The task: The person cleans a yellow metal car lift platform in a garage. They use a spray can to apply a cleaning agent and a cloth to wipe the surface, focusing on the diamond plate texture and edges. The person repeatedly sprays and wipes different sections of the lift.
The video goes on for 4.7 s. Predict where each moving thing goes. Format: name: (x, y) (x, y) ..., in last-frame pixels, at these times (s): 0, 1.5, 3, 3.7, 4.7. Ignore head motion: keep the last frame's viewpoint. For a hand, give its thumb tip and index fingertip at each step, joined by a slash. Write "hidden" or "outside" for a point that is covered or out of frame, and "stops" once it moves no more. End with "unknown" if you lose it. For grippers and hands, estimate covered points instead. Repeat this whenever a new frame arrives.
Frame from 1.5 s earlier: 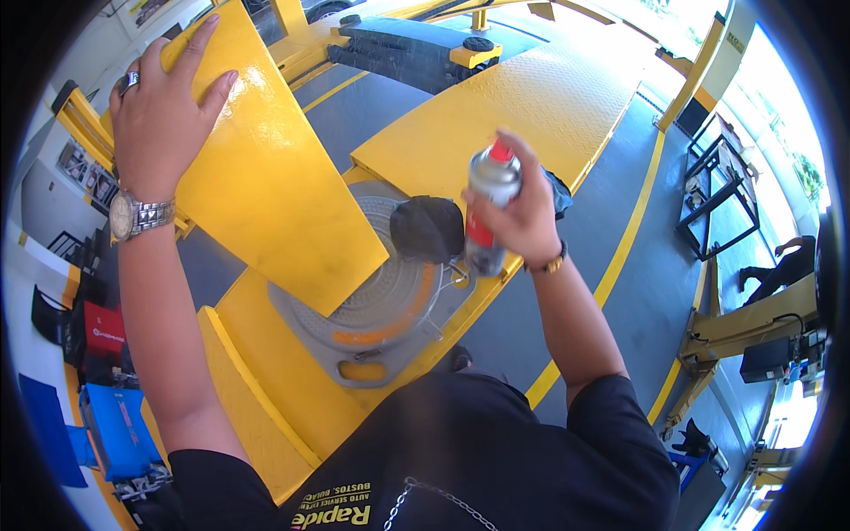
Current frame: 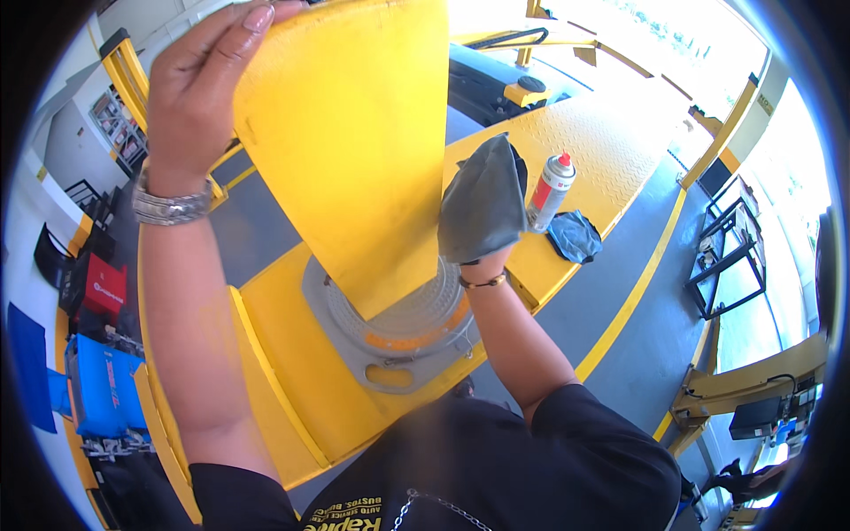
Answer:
smooth yellow metal plate: (356, 153) (328, 161) (357, 162) (348, 138) (291, 134)
dark gray cloth: (483, 202) (324, 57) outside (375, 55) (354, 220)
left hand: (240, 31)/(283, 7) (244, 10)/outside (220, 47)/(320, 3) (247, 23)/(303, 20) (207, 32)/outside
right hand: (461, 179)/(477, 157) (306, 25)/(306, 15) outside (383, 71)/(396, 18) (324, 259)/(346, 187)

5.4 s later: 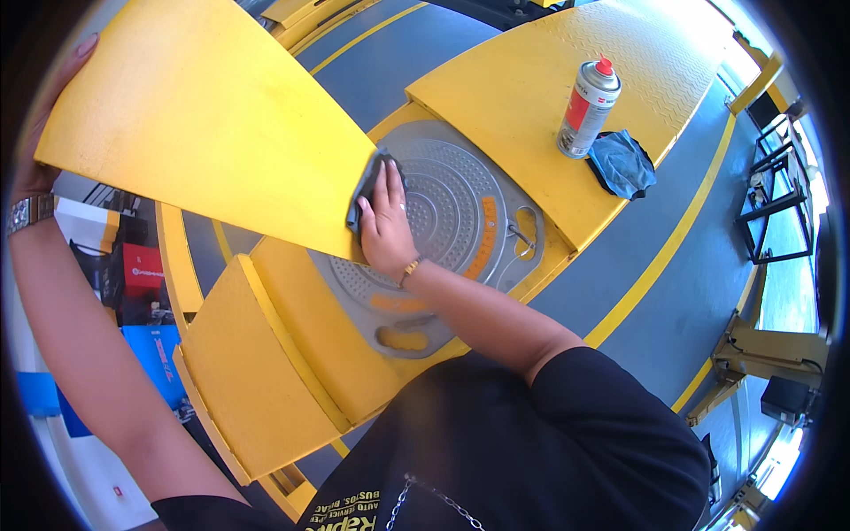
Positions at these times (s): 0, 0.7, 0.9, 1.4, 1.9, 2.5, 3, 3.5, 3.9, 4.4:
smooth yellow metal plate: (219, 133) (212, 169) (198, 204) (228, 376) (301, 428) (297, 410) (320, 406) (311, 406) (293, 382) (288, 384)
dark gray cloth: (372, 192) (370, 190) (383, 183) (368, 175) (249, 298) (217, 328) (251, 380) (233, 353) (302, 440) (327, 471)
left hand: (82, 71)/(98, 53) (68, 126)/(78, 103) (38, 192)/(54, 165) (182, 503)/(166, 465) (338, 529)/(337, 515) (369, 498)/(358, 479) (362, 505)/(357, 491) (356, 499)/(351, 495) (361, 504)/(359, 485) (352, 503)/(342, 476)
right hand: (359, 203)/(381, 163) (368, 159)/(372, 153) (375, 144)/(378, 158) (354, 140)/(335, 157) (210, 307)/(242, 290) (199, 353)/(214, 316) (252, 389)/(229, 374) (233, 361)/(212, 346) (318, 450)/(281, 436) (352, 492)/(314, 483)

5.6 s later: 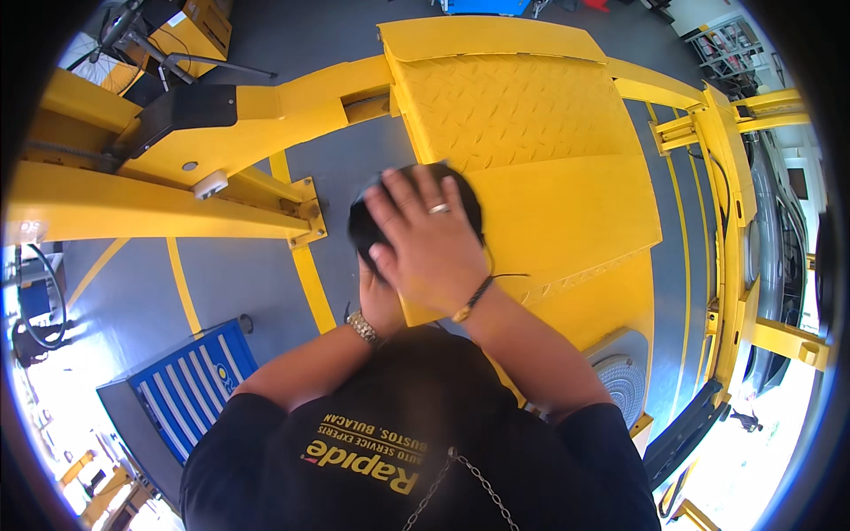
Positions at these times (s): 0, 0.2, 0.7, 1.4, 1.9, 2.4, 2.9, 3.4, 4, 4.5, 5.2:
smooth yellow metal plate: (529, 220) (510, 219) (524, 226) (512, 219) (532, 192) (564, 230) (513, 208) (499, 198) (518, 203) (518, 200) (642, 239)
dark gray cloth: (412, 223) (469, 281) (441, 275) (547, 211) (517, 151) (422, 186) (412, 237) (537, 196) (573, 160) (381, 224) (620, 184)
left hand: (399, 261)/(401, 251) (395, 242)/(396, 232) (383, 237)/(389, 229) (370, 239)/(370, 222) (387, 230)/(382, 208) (386, 251)/(371, 222) (410, 237)/(430, 197) (549, 227)/(569, 191) (585, 170)/(593, 140) (374, 252)/(405, 217) (622, 205)/(643, 202)
right hand: (407, 242)/(407, 192) (452, 322)/(426, 286) (419, 315)/(412, 263) (511, 218)/(548, 181) (476, 151)/(504, 113) (446, 187)/(433, 178) (606, 163)/(615, 161) (624, 161)/(640, 156) (630, 167)/(641, 161) (629, 171)/(636, 165) (549, 256)/(574, 246)

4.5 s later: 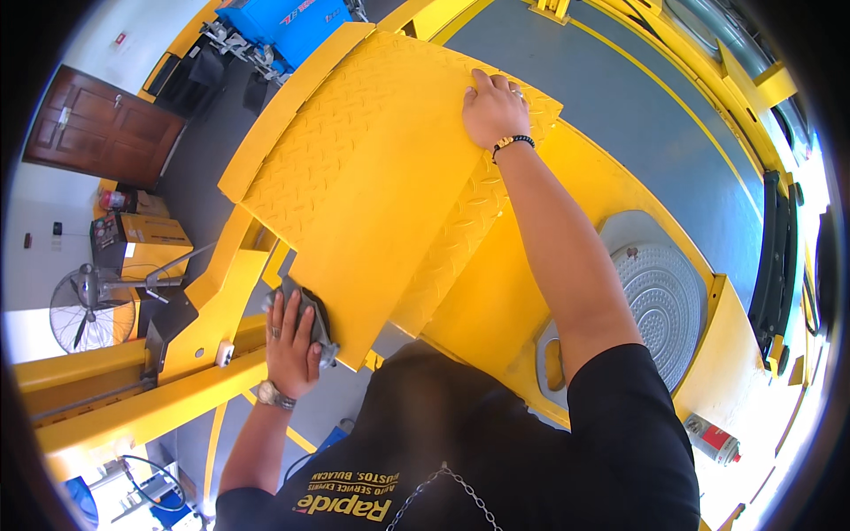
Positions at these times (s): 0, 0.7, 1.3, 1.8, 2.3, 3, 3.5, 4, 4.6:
smooth yellow metal plate: (388, 219) (385, 198) (385, 198) (385, 198) (381, 212) (403, 193) (380, 218) (361, 236) (391, 227)
dark gray cloth: (303, 321) (472, 111) (492, 112) (408, 191) (446, 158) (453, 75) (395, 206) (341, 333) (321, 344)
left hand: (316, 341)/(312, 306) (490, 125)/(510, 100) (514, 127)/(528, 104) (426, 223)/(442, 181) (467, 174)/(477, 138) (484, 73)/(468, 76) (409, 240)/(424, 199) (355, 347)/(316, 328) (304, 339)/(309, 323)
right hand: (471, 91)/(479, 76) (416, 252)/(416, 231) (352, 261)/(364, 221) (385, 278)/(388, 269) (445, 231)/(438, 242) (413, 244)/(418, 261) (417, 246)/(425, 263) (426, 237)/(427, 249) (473, 75)/(490, 60)

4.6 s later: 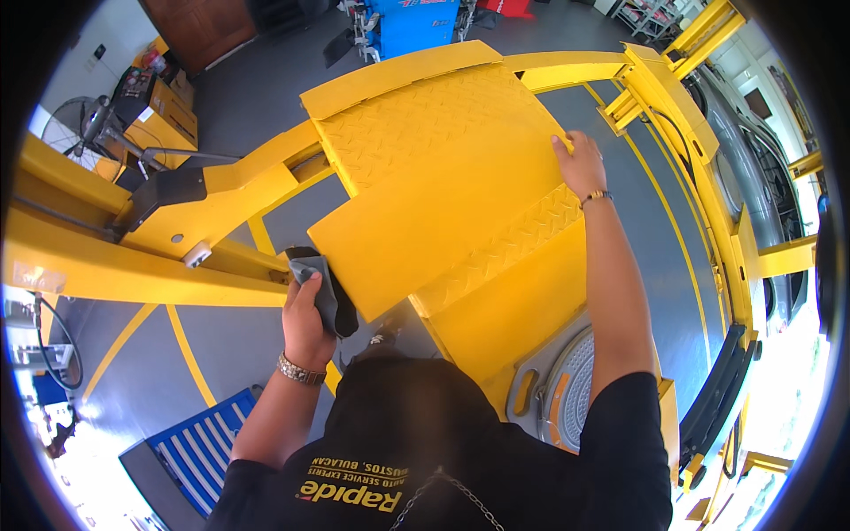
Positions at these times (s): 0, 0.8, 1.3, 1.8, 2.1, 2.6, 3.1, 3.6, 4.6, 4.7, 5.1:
smooth yellow metal plate: (452, 215) (524, 311) (548, 317) (530, 297) (527, 292) (530, 296) (519, 294) (546, 289) stops
dark gray cloth: (321, 289) (403, 381) (449, 380) (427, 363) (427, 365) (435, 365) (407, 358) (477, 337) (596, 222) (585, 236) (494, 330)
left hand: (309, 277)/(318, 265) (410, 396)/(411, 354) (459, 401)/(445, 355) (435, 367)/(436, 336) (439, 372)/(440, 335) (447, 374)/(447, 337) (410, 349)/(410, 334) (482, 373)/(499, 335) (604, 240)/(612, 219) (587, 257)/(599, 236) (487, 350)/(512, 325)
right hand: (555, 139)/(570, 135) (633, 209)/(637, 211) (635, 217)/(641, 218) (617, 197)/(622, 205) (613, 193)/(621, 210) (610, 202)/(616, 215) (604, 200)/(610, 212) (691, 326)/(681, 317) (616, 512)/outside (628, 504)/(646, 529) (631, 511)/outside

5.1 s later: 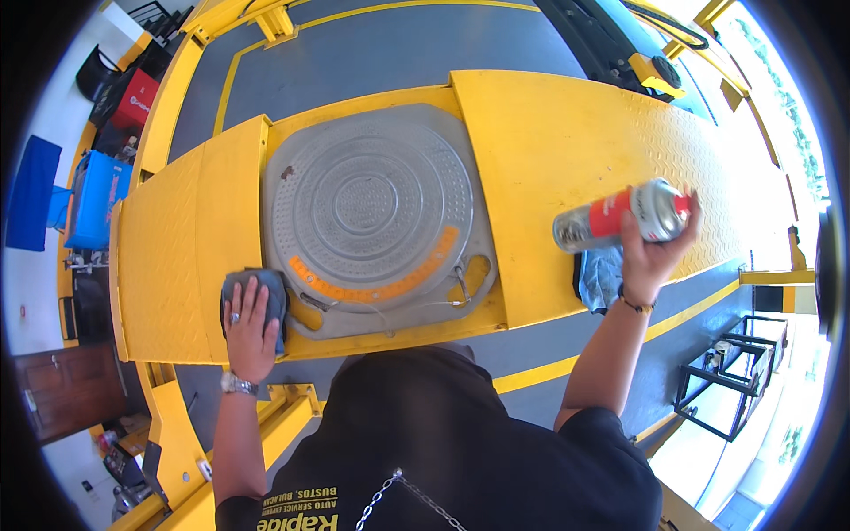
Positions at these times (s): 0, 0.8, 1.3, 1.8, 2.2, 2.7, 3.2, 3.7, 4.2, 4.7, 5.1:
silver and red spray can: (619, 218) (378, 378) (282, 405) (273, 426) (282, 423) (252, 339) (270, 341) (185, 369) (155, 405) (171, 416) (174, 415)
dark gray cloth: (254, 308) (255, 221) (172, 281) (193, 274) (236, 339) (236, 159) (213, 308) (156, 330) (137, 358) (136, 339) (151, 328)
left hand: (272, 320)/(262, 286) (277, 222)/(270, 194) (179, 270)/(168, 257) (205, 273)/(195, 248) (261, 359)/(260, 328) (251, 145)/(248, 124) (232, 322)/(236, 289) (161, 323)/(151, 309) (126, 366)/(124, 343) (121, 335)/(124, 318) (135, 327)/(139, 304)
right hand: (623, 212)/(690, 193) (383, 387)/(347, 349) (290, 424)/(249, 395) (274, 440)/(243, 412) (279, 437)/(253, 408) (247, 363)/(211, 323) (265, 375)/(233, 335) (193, 393)/(158, 363) (166, 428)/(132, 405) (182, 439)/(148, 422) (187, 438)/(152, 419)

